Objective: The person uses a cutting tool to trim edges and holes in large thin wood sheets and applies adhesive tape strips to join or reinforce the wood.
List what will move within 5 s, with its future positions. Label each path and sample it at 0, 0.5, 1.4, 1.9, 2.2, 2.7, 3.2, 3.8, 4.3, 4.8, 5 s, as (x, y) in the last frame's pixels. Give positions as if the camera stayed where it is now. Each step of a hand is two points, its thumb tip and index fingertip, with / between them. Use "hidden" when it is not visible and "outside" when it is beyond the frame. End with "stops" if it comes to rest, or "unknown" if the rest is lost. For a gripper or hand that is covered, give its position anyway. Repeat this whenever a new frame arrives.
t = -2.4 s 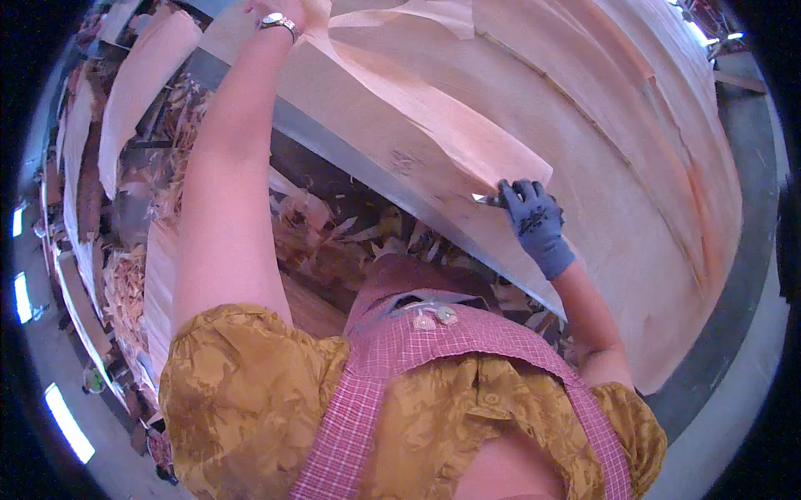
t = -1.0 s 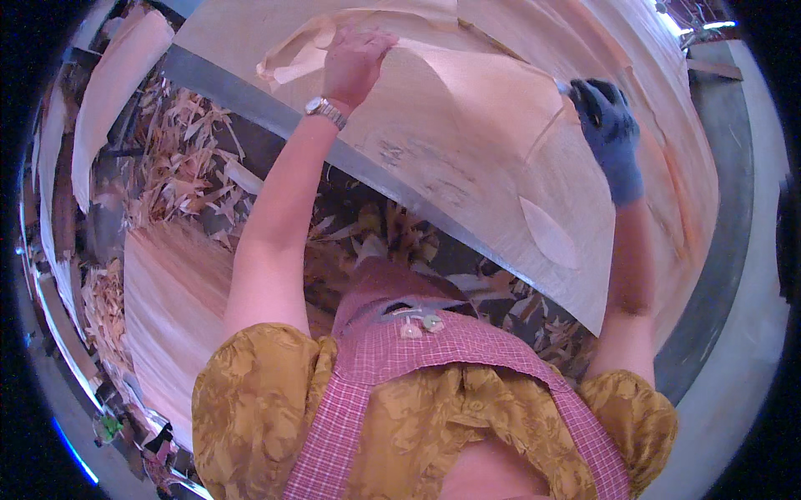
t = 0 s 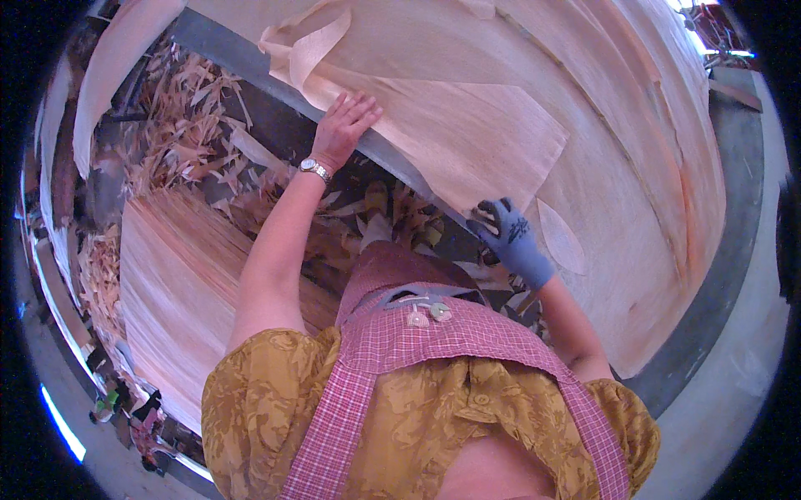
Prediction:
small cutting knife: (481, 219) (408, 148) (416, 119) (428, 176) (412, 95) (501, 208) (495, 232) (459, 198) (457, 206) stops
small wood veneer piece: (457, 144) (481, 135) (484, 167) stops
long ragged veneer offcut: (307, 50) (309, 57) (309, 57) (309, 57) (309, 57) (309, 57) (309, 57) (309, 57) (308, 54) (137, 128) (82, 171)
left hand: (361, 122)/(380, 109) (376, 112)/(374, 96) (380, 109)/(369, 78) (374, 110)/(374, 79) (399, 116)/(372, 77) (471, 157)/(477, 121) (468, 153)/(473, 113) (492, 119)/(494, 114) (367, 49)/(356, 39) (111, 121)/(106, 115) (66, 136)/(59, 136)
right hand: (481, 224)/(485, 207) (421, 160)/(424, 149) (422, 137)/(428, 128) (438, 186)/(438, 160) (434, 105)/(431, 97) (502, 219)/(509, 203) (483, 251)/(492, 237) (455, 209)/(466, 200) (456, 212)/(468, 202) (453, 216)/(463, 202) (460, 217)/(468, 203)

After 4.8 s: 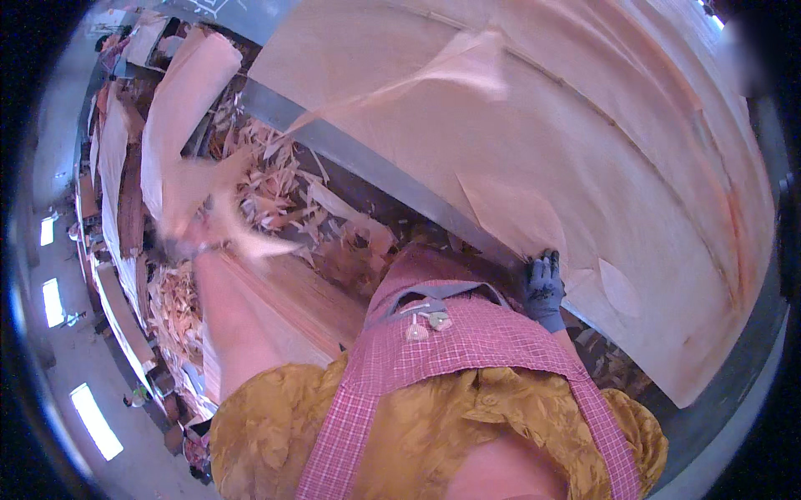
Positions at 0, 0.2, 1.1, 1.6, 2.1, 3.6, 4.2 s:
small cutting knife: (527, 264) (531, 264) (555, 101) hidden hidden (349, 216) (459, 243)
long ragged veneer offcut: (219, 194) (163, 228) hidden hidden hidden hidden hidden
white tape strip: hidden hidden outside hidden outside (337, 207) (462, 202)
left hand: (193, 190)/(186, 183) (142, 197)/(133, 196) outside unknown
right hand: (527, 273)/(535, 259) (533, 272)/(539, 258) (550, 124)/(560, 111) unknown

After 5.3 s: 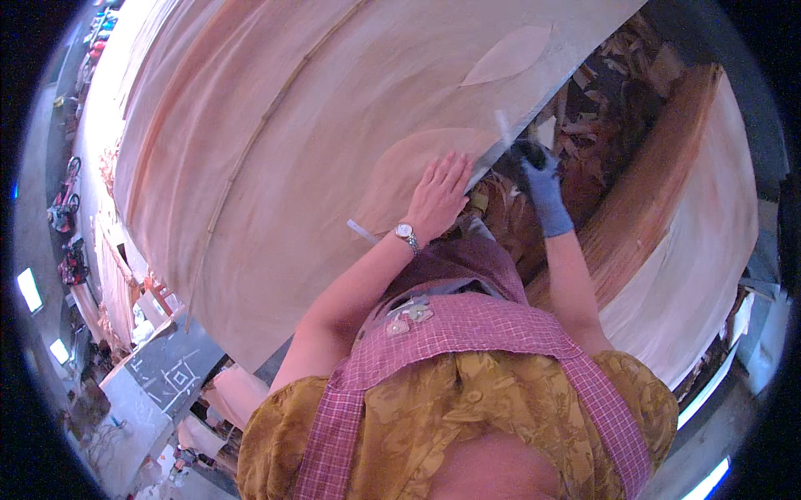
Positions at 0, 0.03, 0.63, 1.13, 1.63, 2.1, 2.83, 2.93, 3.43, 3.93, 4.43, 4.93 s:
small cutting knife: (528, 146) (517, 148) (509, 133) (453, 155) (489, 105) (501, 97) (569, 82) (572, 91) (504, 39) (529, 52) (539, 67) (533, 99)
white tape strip: (504, 127) (493, 128) (485, 137) (410, 160) (456, 100) (496, 97) (552, 70) (557, 90) (499, 51) (515, 59) (566, 118) (594, 139)
left hand: (463, 197)/(469, 163) (466, 194)/(470, 159) (475, 159)/(474, 137) (382, 146)/(365, 143) (410, 179)/(402, 152) (469, 126)/(469, 95) (549, 78)/(556, 49) (551, 77)/(556, 51) (498, 61)/(498, 38) (497, 74)/(498, 48) (548, 96)/(542, 66) (477, 25)/(465, 8)
right hand: (519, 153)/(516, 143) (509, 153)/(506, 143) (502, 149)/(500, 131) (444, 174)/(444, 175) (476, 120)/(471, 119) (505, 104)/(505, 98) (559, 93)/(556, 94) (562, 96)/(559, 95) (501, 48)/(501, 54) (531, 68)/(532, 74) (541, 87)/(535, 81) (547, 120)/(518, 98)

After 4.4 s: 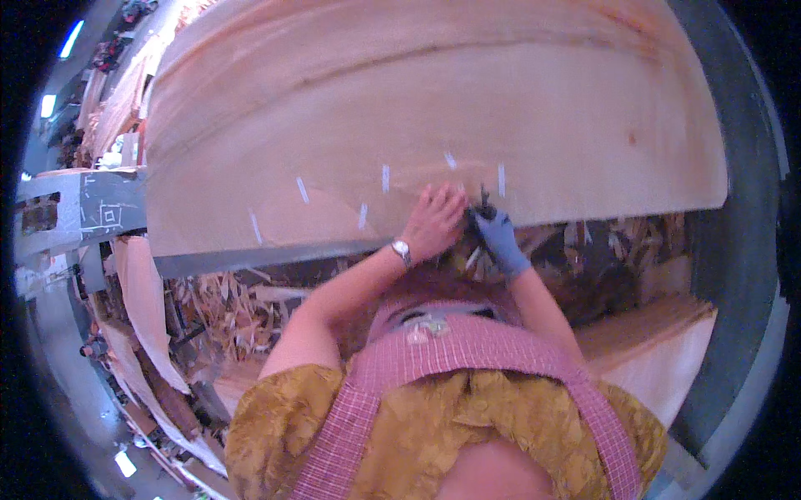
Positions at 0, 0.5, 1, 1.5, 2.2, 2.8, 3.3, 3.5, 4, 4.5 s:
small cutting knife: (484, 200) (391, 227) (554, 132) (583, 157) (626, 175) (630, 173) (557, 143) (509, 153) (556, 141) (636, 212)
large wood veneer sheet: (400, 37) (400, 37) (418, 17) (383, 38) (388, 62) (410, 75) (405, 65) (404, 65) (433, 65) (599, 83)
long thin bamboo stick: (407, 54) (407, 54) (407, 54) (407, 54) (407, 54) (407, 54) (444, 150) (437, 136) (476, 136) (597, 133)
white tape strip: (473, 256) (426, 289) (316, 239) (306, 303) (335, 325) (335, 338) (296, 291) (276, 268) (337, 208) (531, 142)
narrow veneer scrap: hidden hidden hidden hidden (485, 47) (485, 47) (485, 47) (485, 47) (485, 47) (609, 59)
left hand: (457, 230)/(469, 202) (440, 135)/(442, 115) (320, 144)/(297, 129) (306, 190)/(277, 177) (330, 213)/(293, 208) (324, 228)/(291, 230) (249, 205)/(258, 209) (273, 159)/(249, 160) (391, 106)/(373, 81) (595, 68)/(593, 65)
right hand: (469, 218)/(473, 209) (386, 249)/(382, 218) (555, 138)/(562, 123) (584, 163)/(590, 149) (629, 179)/(635, 169) (630, 180)/(636, 171) (568, 145)/(562, 133) (532, 153)/(521, 141) (559, 143)/(563, 126) (638, 212)/(639, 196)

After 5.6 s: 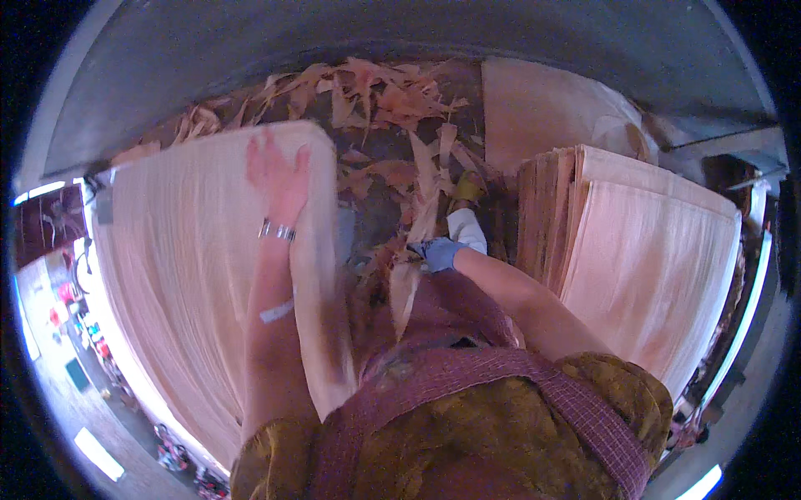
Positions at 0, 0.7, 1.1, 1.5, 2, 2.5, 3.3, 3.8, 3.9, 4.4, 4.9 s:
small cutting knife: (416, 251) (493, 143) (505, 145) (459, 98) outside (324, 111) (227, 362) (268, 416) (294, 430) (275, 361) (237, 356)
large wood veneer sheet: (188, 275) (276, 393) (307, 422) (325, 437) stops
white tape strip: (277, 312) hidden hidden hidden (330, 175) (181, 370) (306, 454) (318, 464) (314, 459) (311, 460) (323, 471)
medium wood veneer sheet: (557, 112) (557, 112) (542, 117) (523, 75) outside (94, 266) (234, 448) (244, 429) (242, 425) (240, 447) (236, 439)
narrow veneer scrap: hidden hidden hidden hidden hidden hidden (298, 445) (298, 445) (296, 451) (265, 432) (264, 486)
left hand: (303, 151)/(265, 130) (298, 137)/(257, 137) (287, 151)/(250, 143) (316, 146)/(282, 134) outside (43, 334)/(44, 315) (256, 460)/(256, 458) (269, 465)/(269, 463) (264, 459)/(264, 459) (256, 460)/(255, 454) (270, 467)/(271, 460)
right hand: (433, 267)/(422, 249) (498, 144)/(502, 128) (504, 147)/(502, 139) (464, 101)/(464, 98) outside (324, 128)/(316, 74) (225, 359)/(218, 363) (266, 414)/(257, 419) (293, 428)/(285, 431) (275, 362)/(257, 356) (242, 357)/(233, 355)

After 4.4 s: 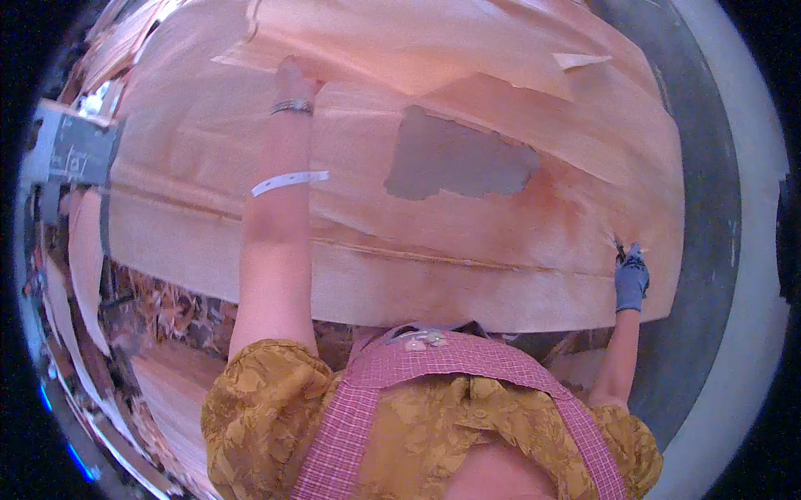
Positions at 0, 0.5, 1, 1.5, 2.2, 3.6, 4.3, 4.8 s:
small cutting knife: (619, 250) (580, 160) (579, 170) (606, 168) (544, 241) (550, 157) (355, 107) (382, 183)
white tape strip: (289, 180) (248, 198) (292, 214) (320, 228) (300, 282) (307, 278) (330, 227) (330, 225)
medium wood veneer sheet: (432, 56) (442, 58) (437, 71) (451, 79) (439, 133) (406, 154) (416, 154) (416, 154)
narrow veneer scrap: (616, 237) (647, 254) stops
left hand: (302, 54)/(305, 53) (257, 77)/(268, 80) (339, 89)/(358, 119) (391, 113)/(400, 146) (338, 162)/(338, 172) (345, 153)/(322, 138) (342, 125)/(336, 105) (339, 124)/(335, 104)
right hand: (615, 247)/(626, 230) (577, 165)/(584, 155) (583, 173)/(585, 161) (606, 166)/(609, 159) (553, 244)/(551, 226) (540, 165)/(560, 148) (361, 118)/(368, 113) (388, 197)/(396, 188)

